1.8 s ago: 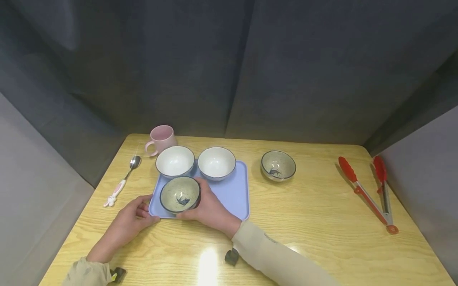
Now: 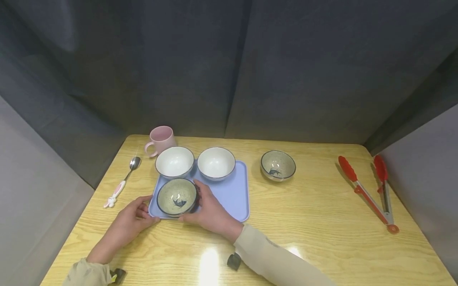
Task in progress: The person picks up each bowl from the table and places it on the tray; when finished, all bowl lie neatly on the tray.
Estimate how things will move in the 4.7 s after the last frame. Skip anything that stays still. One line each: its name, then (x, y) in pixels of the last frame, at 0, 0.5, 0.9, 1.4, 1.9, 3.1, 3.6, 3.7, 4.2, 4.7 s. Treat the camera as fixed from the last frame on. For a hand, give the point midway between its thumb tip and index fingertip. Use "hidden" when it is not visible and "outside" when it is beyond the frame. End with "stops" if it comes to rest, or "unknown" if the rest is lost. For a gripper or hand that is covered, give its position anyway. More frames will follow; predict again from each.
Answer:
right hand: (195, 196) (207, 192) (217, 191) (234, 190) (260, 175) (292, 163) (289, 166) stops

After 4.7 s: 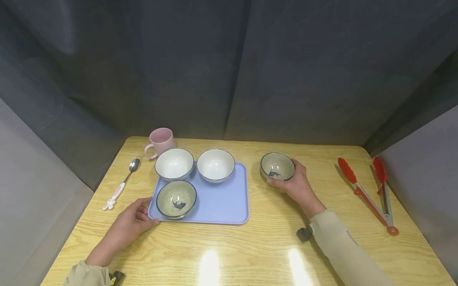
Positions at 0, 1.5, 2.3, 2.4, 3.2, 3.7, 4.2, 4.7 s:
beige bowl with blue fish design: (277, 168) (274, 172) (263, 180) (261, 181) (245, 190) (230, 197) (221, 199) (217, 201)
right hand: (286, 169) (283, 173) (273, 180) (271, 182) (255, 190) (241, 196) (232, 199) (228, 200)

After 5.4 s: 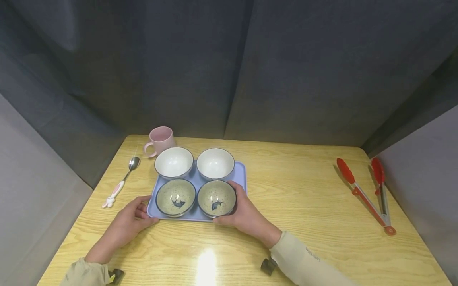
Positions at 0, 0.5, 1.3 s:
right hand: (228, 198) (229, 198) (239, 197)

